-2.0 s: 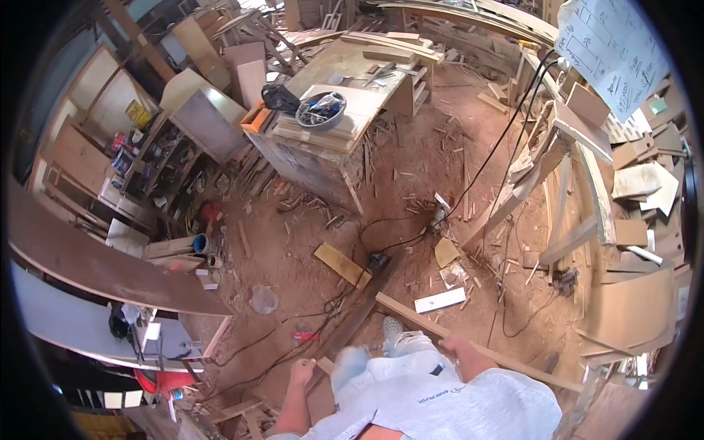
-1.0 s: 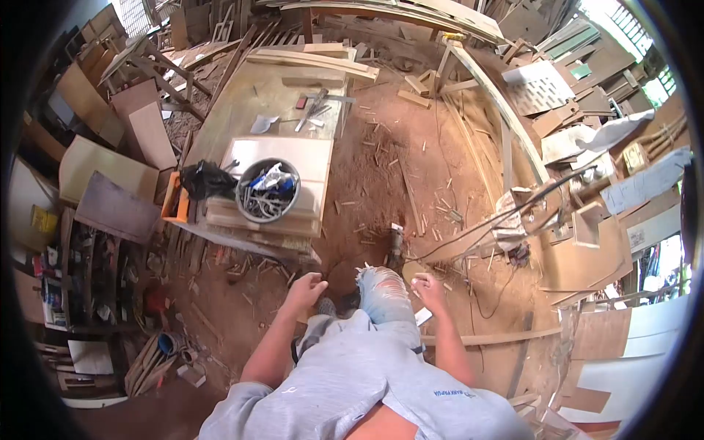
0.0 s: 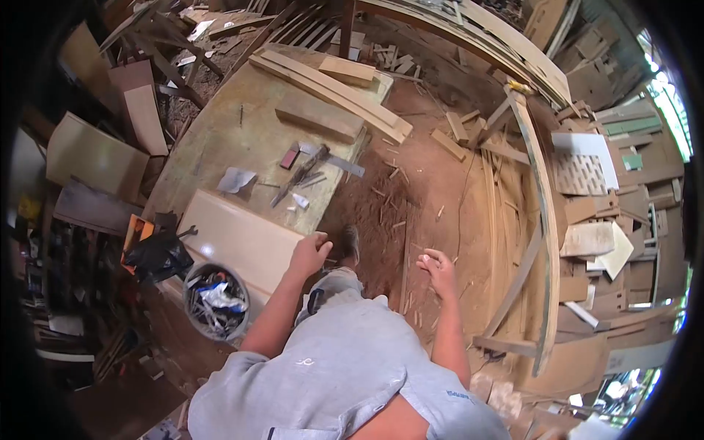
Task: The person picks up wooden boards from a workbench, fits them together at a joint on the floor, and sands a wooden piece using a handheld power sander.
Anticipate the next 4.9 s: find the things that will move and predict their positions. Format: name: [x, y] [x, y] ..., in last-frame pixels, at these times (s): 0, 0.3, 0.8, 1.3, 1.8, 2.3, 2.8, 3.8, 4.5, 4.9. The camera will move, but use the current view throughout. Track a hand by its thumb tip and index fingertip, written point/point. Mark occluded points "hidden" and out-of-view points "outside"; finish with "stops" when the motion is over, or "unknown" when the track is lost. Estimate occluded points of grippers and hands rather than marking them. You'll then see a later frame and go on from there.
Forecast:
short rebated wooden board: [332, 93] [332, 93] [332, 93] [325, 92] [313, 87] [320, 86] stops
bunch of metal nails: [311, 180] [311, 180] [311, 180] [311, 180] [311, 180] [311, 180] [312, 176] [302, 177] [304, 169] [299, 171]
left hand: [329, 246]/[323, 235] [313, 182]/[304, 166] [284, 156]/[276, 155] [327, 182]/[319, 184] [292, 184]/[287, 186] [270, 187]/[269, 191] [303, 169]/[300, 170] [289, 168]/[290, 169] [299, 156]/[298, 157] [300, 160]/[301, 159]
right hand: [425, 258]/[425, 253] [419, 190]/[419, 187] [410, 129]/[414, 124] [386, 119]/[386, 118] [376, 112]/[381, 98] [339, 98]/[347, 84] stops

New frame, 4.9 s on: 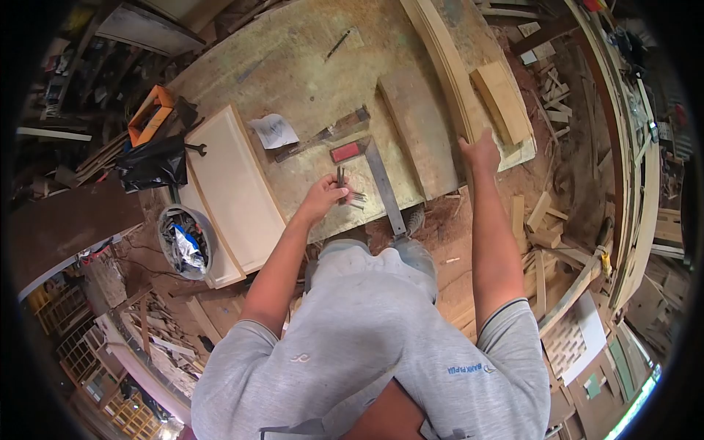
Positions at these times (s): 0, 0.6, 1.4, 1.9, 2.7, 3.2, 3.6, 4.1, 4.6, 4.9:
short rebated wooden board: [460, 97] [461, 96] [456, 78] [461, 82] [462, 84] [462, 91] [493, 169] [507, 233] [519, 229] [509, 226]
bunch of metal nails: [342, 183] [350, 197] [363, 173] [406, 164] [454, 231] [415, 226] [420, 189] [350, 185] [338, 171] [409, 193]
left hand: [346, 188]/[349, 182] [344, 196]/[343, 191] [365, 167]/[371, 169] [416, 164]/[422, 153] [468, 235]/[471, 210] [439, 231]/[434, 209] [424, 192]/[434, 179] [357, 187]/[347, 184] [344, 172]/[342, 175] [405, 177]/[418, 183]
right hand: [461, 140]/[484, 137] [462, 140]/[483, 137] [462, 140]/[484, 137] [463, 141]/[485, 137] [467, 140]/[486, 133] [465, 144]/[484, 127] [500, 247]/[517, 222] [501, 320]/[517, 305] [514, 314]/[527, 298] [519, 313]/[531, 295]

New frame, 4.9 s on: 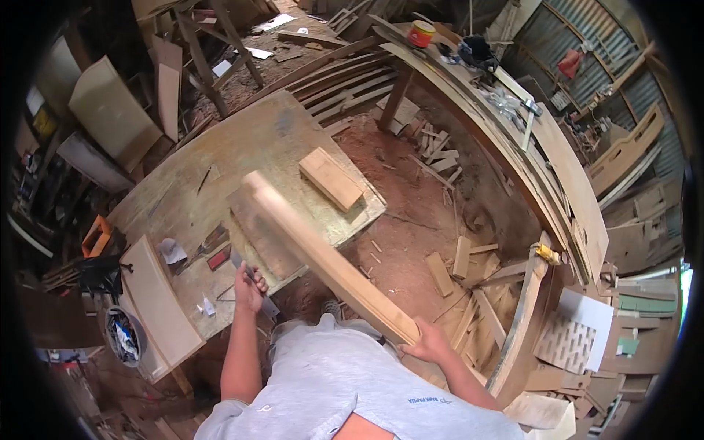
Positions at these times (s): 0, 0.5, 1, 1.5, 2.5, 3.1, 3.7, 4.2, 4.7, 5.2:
short rebated wooden board: [343, 275] [271, 312] [229, 390] [187, 428] [116, 422] [116, 430] outside outside [149, 431] [161, 416]
bunch of metal nails: [251, 275] [234, 324] [228, 416] outside [130, 435] outside outside outside [148, 434] [151, 417]
left hand: [240, 262]/[255, 266] [211, 316]/[233, 308] [211, 421]/[214, 407] outside/[193, 437] [122, 430]/[126, 431] [124, 437]/[126, 435] outside outside [139, 429]/[144, 429] [153, 417]/[148, 414]
right hand: [401, 348]/[410, 327] [377, 334]/[375, 313] [299, 351]/[285, 331] [208, 402]/[192, 387] [117, 409]/[109, 395] [116, 429]/[109, 418] unknown

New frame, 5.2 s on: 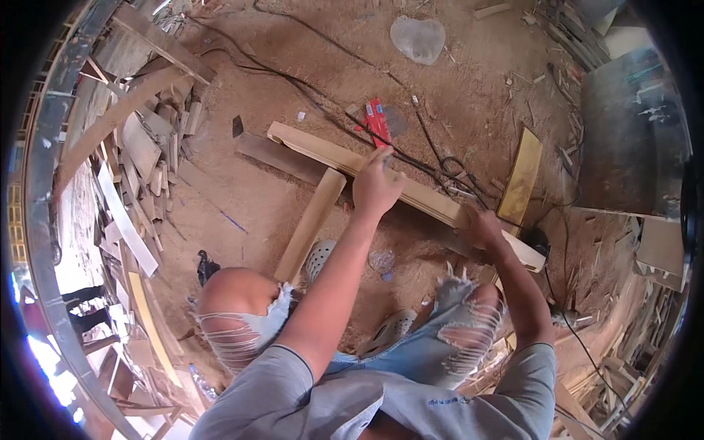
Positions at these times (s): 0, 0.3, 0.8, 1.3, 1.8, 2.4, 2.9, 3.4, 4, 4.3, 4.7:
short rebated wooden board: [409, 192] [415, 195] [436, 207] [456, 228] [453, 214] [440, 210] [429, 205] [405, 191] [409, 193] [412, 200] [445, 219]
long rebated wooden beam: [387, 416] [387, 416] [387, 416] [387, 416] [447, 359] [447, 364] [509, 284] stops
long rebated wooden beam: [292, 258] [292, 258] [292, 258] [292, 258] [292, 258] [292, 258] [292, 258] [292, 258] [248, 238] [246, 228] [274, 183]
bunch of metal nails: [388, 165] [399, 173] [415, 185] [415, 191] [415, 188] [402, 185] [398, 183] [319, 191] [241, 201] [236, 203] [434, 161]
left hand: [402, 174]/[386, 151] [404, 210]/[404, 185] [402, 202]/[407, 184] [403, 210]/[412, 189] [406, 207]/[416, 184] [395, 203]/[405, 180] [387, 197]/[393, 185] [307, 236]/[289, 212] [257, 209]/[240, 195] [251, 211]/[236, 197] [442, 184]/[423, 166]
right hand: [459, 233]/[465, 206] [455, 231]/[459, 207] [468, 235]/[471, 208] [494, 262]/[517, 247] [499, 299]/[516, 296] [486, 298]/[508, 296] [456, 222]/[471, 188] [412, 209]/[418, 185] [430, 217]/[433, 194] [419, 209]/[416, 191] [419, 204]/[418, 196]

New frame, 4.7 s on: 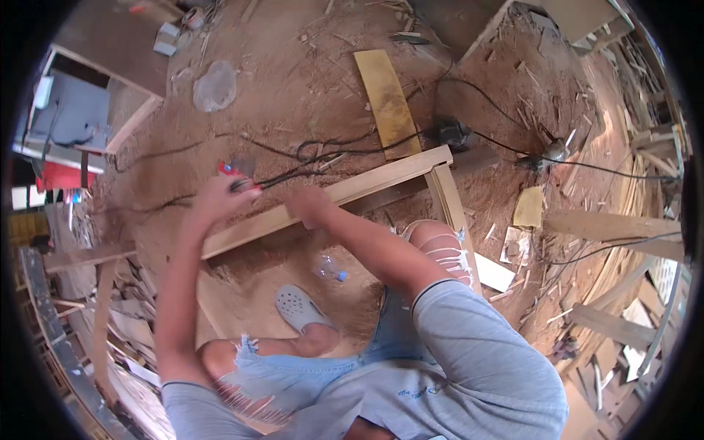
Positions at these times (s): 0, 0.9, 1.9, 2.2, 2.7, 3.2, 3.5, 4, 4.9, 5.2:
short rebated wooden board: [330, 198] [327, 197] [336, 197] [328, 200] [316, 205] [318, 210] [319, 215] [332, 212] [370, 201] [370, 201]
long rebated wooden beam: [466, 258] [473, 306] [474, 272] [485, 268] [510, 282] [510, 282] [510, 282] [510, 282] [512, 283] [518, 282]
bunch of metal nails: [241, 186] [334, 186] [332, 186] [329, 185] hidden hidden hidden [328, 200] [418, 218] [419, 259]
left hand: [258, 196]/[243, 195] [339, 212]/[327, 189] [345, 214]/[328, 185] [350, 215]/[332, 184] [279, 240]/[264, 209] [273, 243]/[263, 220] [272, 253]/[266, 232] [346, 217]/[329, 205] [420, 233]/[411, 230] [425, 274]/[417, 271]
right hand: [295, 210]/[292, 204] [432, 224]/[453, 194] [435, 215]/[451, 196] [428, 207]/[456, 182] [335, 201]/[330, 182] [328, 200]/[329, 201] [328, 212]/[329, 208] [458, 244]/[478, 222] [445, 264]/[465, 256] [446, 263]/[466, 255]

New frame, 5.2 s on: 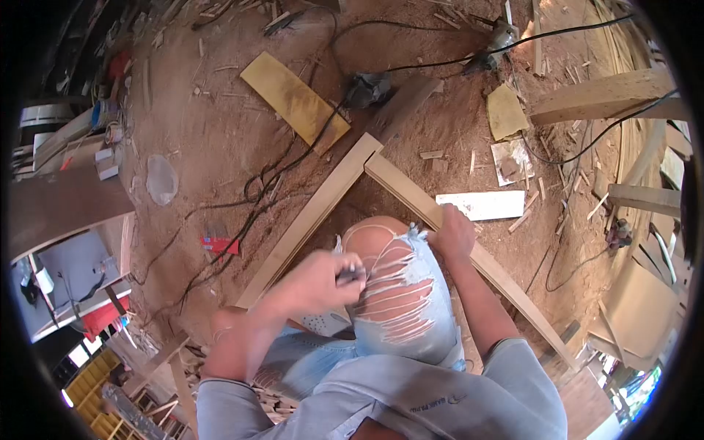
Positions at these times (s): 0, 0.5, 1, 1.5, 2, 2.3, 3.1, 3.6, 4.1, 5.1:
short rebated wooden board: [310, 217] [310, 217] [310, 217] [310, 217] [310, 217] [310, 217] [327, 185] [335, 182] [326, 191] [349, 162]
long rebated wooden beam: [481, 258] [478, 260] [493, 309] [480, 346] [435, 304] [434, 288] [421, 253] [440, 253] [457, 243] [472, 211]
bunch of metal nails: [351, 275] [344, 244] [346, 274] [299, 187] [276, 158] [292, 129] hidden hidden hidden hidden
left hand: [361, 289]/[356, 286] [361, 260]/[356, 256] [357, 299]/[351, 297] [313, 189]/[304, 197] [283, 163]/[283, 164] [297, 135]/[291, 130] [332, 198]/[319, 163] [335, 202]/[321, 169] [328, 209]/[315, 183] [365, 168]/[344, 156]
right hand: [427, 229]/[444, 211] [426, 231]/[444, 214] [428, 231]/[447, 215] [426, 232]/[446, 213] [426, 230]/[444, 206] [428, 231]/[444, 213] [423, 222]/[435, 205] [421, 224]/[434, 204] [414, 232]/[424, 213] [427, 216]/[436, 198]

